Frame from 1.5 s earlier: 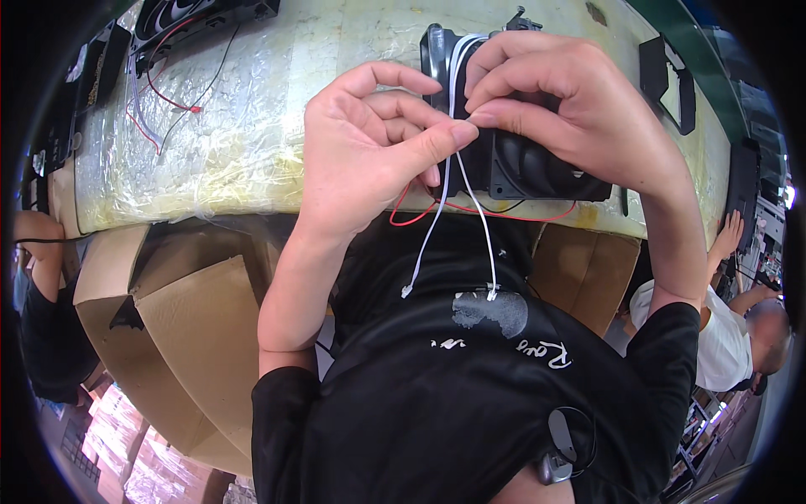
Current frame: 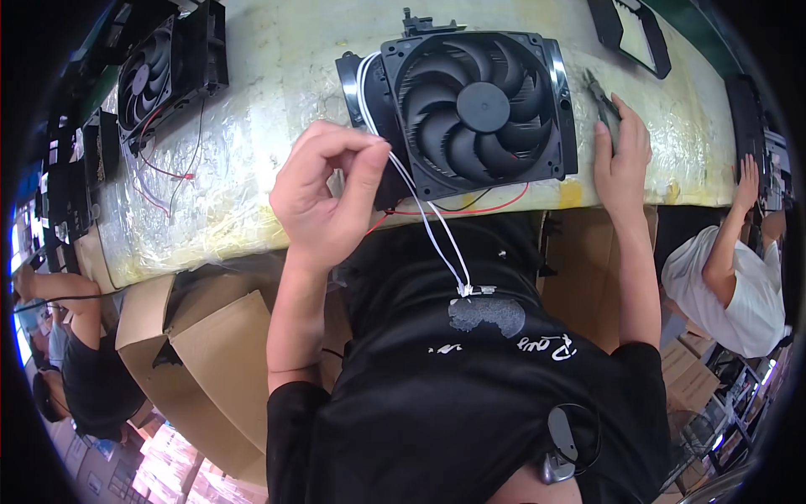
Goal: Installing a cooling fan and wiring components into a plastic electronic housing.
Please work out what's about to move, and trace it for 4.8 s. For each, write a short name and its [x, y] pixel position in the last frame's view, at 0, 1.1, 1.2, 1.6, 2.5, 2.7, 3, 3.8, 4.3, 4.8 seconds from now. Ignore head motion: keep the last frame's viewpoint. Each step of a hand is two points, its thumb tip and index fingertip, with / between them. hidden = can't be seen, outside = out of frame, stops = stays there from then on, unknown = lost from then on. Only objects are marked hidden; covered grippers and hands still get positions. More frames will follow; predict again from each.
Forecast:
black cooling fan and heatsink assembly: [472, 111] [472, 111] [472, 111] [472, 111] [470, 98] [506, 85] [595, 160] [584, 170] [543, 147] [553, 137]
black plastic housing: hidden hidden hidden hidden outside hidden outside [426, 24] [432, 32] [436, 24]
green-handled cutting pliers: [604, 107] [466, 152] [505, 148] [618, 112] stops
left hand: [384, 153]/[382, 147] [254, 142]/[268, 136] [222, 154]/[238, 146] [313, 238]/[313, 235] unknown
right hand: [602, 128]/[618, 97] [526, 165]/[478, 114] [526, 168]/[487, 114] [598, 132]/[604, 85] [431, 174]/[382, 107] [474, 141]/[449, 83] [608, 241]/[663, 146] [672, 231]/[631, 179] [620, 192]/[563, 154] [609, 187]/[567, 152]

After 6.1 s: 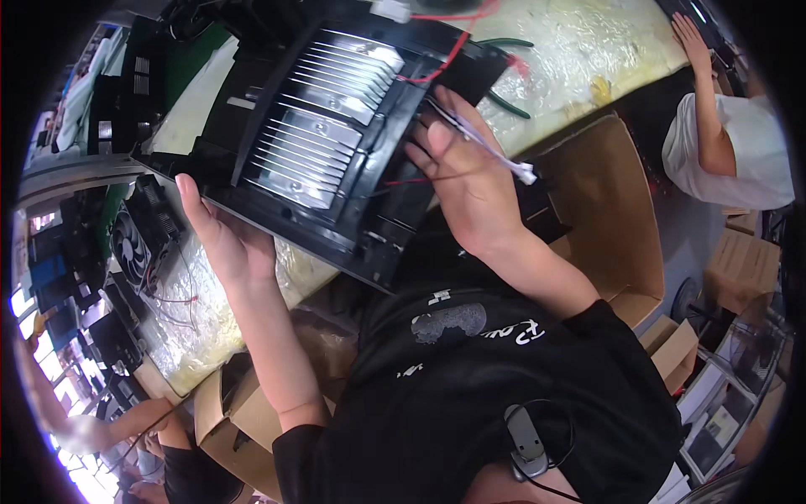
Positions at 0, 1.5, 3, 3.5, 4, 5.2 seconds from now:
black cooling fan and heatsink assembly: [330, 126] outside hidden hidden hidden hidden
black plastic housing: [309, 157] outside outside stops
black cooling fan and heatsink assembly: [140, 51] [140, 51] [175, 39] [363, 135] [319, 166] [318, 173]
left hand: [174, 183]/[210, 147] outside [131, 78]/[124, 51] [256, 329]/[244, 181] [252, 216]/[241, 190] [261, 234]/[255, 202]

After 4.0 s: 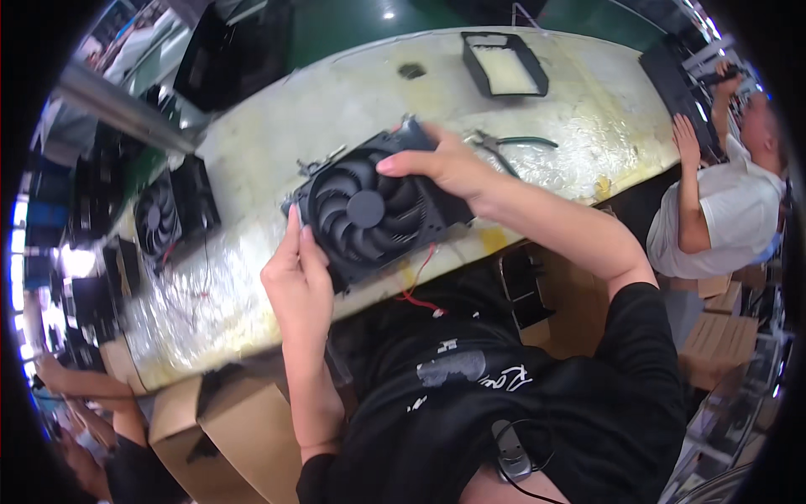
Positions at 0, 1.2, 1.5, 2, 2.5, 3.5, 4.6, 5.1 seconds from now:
white zip tie: hidden [488, 43] [363, 155] [309, 221] [312, 221] [323, 243] [324, 236] [325, 235]
left hand: [306, 232]/[300, 205] [308, 252]/[307, 221] [310, 267]/[309, 237] [313, 266]/[315, 241] [312, 264]/[316, 239] [327, 266]/[319, 248] [323, 250]/[315, 229] [323, 250]/[316, 228]
right hand: [388, 165]/[389, 136] [499, 7]/[490, 2] [371, 85]/[353, 76] [282, 177]/[287, 177] [287, 181]/[293, 179] [322, 227]/[314, 220] [330, 220]/[319, 222] [330, 221]/[320, 220]

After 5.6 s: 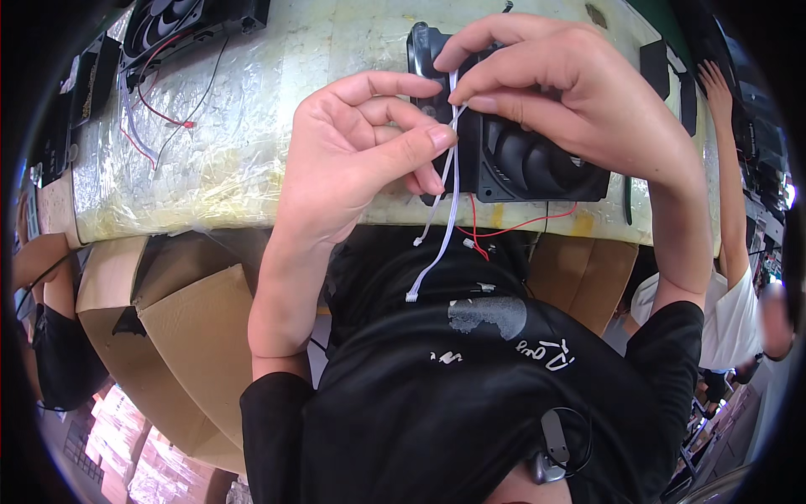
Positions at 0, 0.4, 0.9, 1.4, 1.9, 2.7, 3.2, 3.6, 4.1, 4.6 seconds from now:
green-handled cutting pliers: [628, 199] [628, 199] [628, 199] [628, 199] [628, 199] [673, 173] [518, 167] [502, 169] [602, 149] [655, 143]
black cooling fan and heatsink assembly: [519, 129] [519, 129] [519, 129] [519, 129] [519, 129] [519, 129] [519, 129] [519, 129] [519, 129] [547, 109]
white zip tie: [458, 115] [456, 114] [466, 121] [470, 159] [442, 168] [421, 116] [432, 136] hidden hidden hidden
left hand: [439, 134]/[431, 91] [445, 129]/[430, 84] [452, 128]/[437, 92] [451, 170]/[460, 151] [413, 142]/[422, 116] [399, 93]/[402, 86] [408, 116]/[410, 111] [329, 98]/[338, 86] [290, 216]/[287, 206] unknown
right hand: [483, 106]/[463, 92] [493, 109]/[470, 97] [489, 118]/[491, 106] [495, 168]/[504, 158] [485, 184]/[502, 175] [645, 176]/[661, 153] [590, 187]/[529, 112] [573, 195]/[535, 137] [596, 182]/[634, 120] [492, 182]/[466, 100]

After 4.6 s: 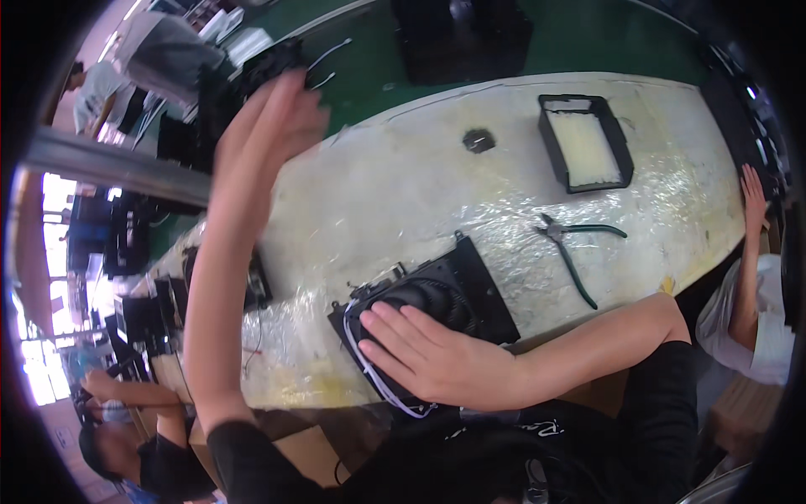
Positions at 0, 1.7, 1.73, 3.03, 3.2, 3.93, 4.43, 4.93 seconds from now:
black cooling fan and heatsink assembly: [426, 315] [584, 367] [567, 379] [521, 346] [525, 335] [525, 323] [502, 301] [481, 281]
black plastic housing: [208, 132] [434, 284] [435, 282] [414, 298] [407, 305] [411, 302] [445, 298] [464, 279]
left hand: [298, 101]/[310, 104] [316, 301]/[315, 267] [328, 310]/[319, 273] [348, 361]/[341, 306] [346, 361]/[338, 302] [343, 350]/[332, 300] [313, 291]/[337, 266] [327, 318]/[330, 279]
right hand: [418, 371]/[375, 336] [657, 384]/[640, 358] [643, 402]/[609, 374] [585, 352]/[555, 324] [585, 338]/[554, 313] [597, 327]/[555, 301] [570, 332]/[532, 288] [624, 378]/[627, 352]

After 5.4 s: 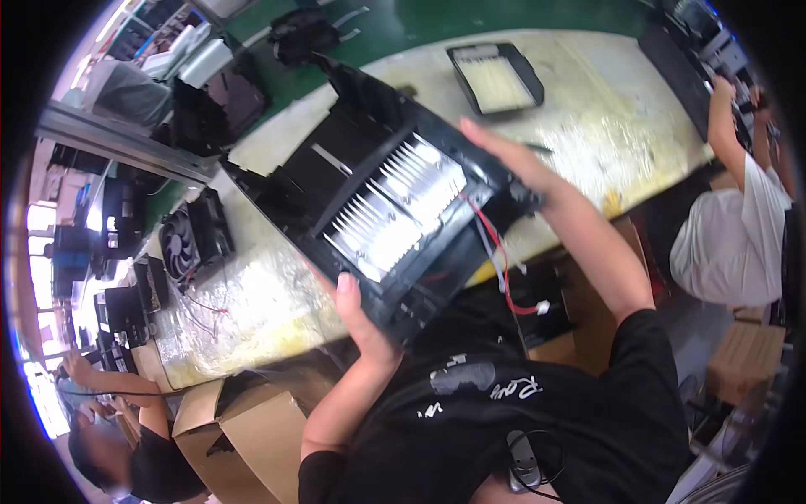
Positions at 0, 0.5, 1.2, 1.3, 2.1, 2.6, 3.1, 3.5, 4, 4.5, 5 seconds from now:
black cooling fan and heatsink assembly: [397, 208] outside outside outside outside hidden hidden hidden hidden hidden hidden
black plastic housing: [378, 202] outside outside outside outside outside outside hidden hidden hidden hidden
black cooling fan and heatsink assembly: [305, 35] [305, 35] [324, 22] [319, 27] outside [346, 299] [432, 291] [372, 242] stops
white zip tie: hidden hidden hidden hidden hidden hidden hidden hidden hidden [521, 44] [350, 213]
left hand: [337, 275]/[351, 240] outside [294, 23]/[279, 52] [292, 19]/[291, 47] [300, 16]/[253, 17] [324, 348]/[277, 274] [332, 318]/[337, 302] [311, 269]/[309, 240] [320, 282]/[316, 247] [324, 289]/[319, 252] [331, 299]/[329, 265]
right hand: [462, 117]/[426, 135] outside outside outside unknown

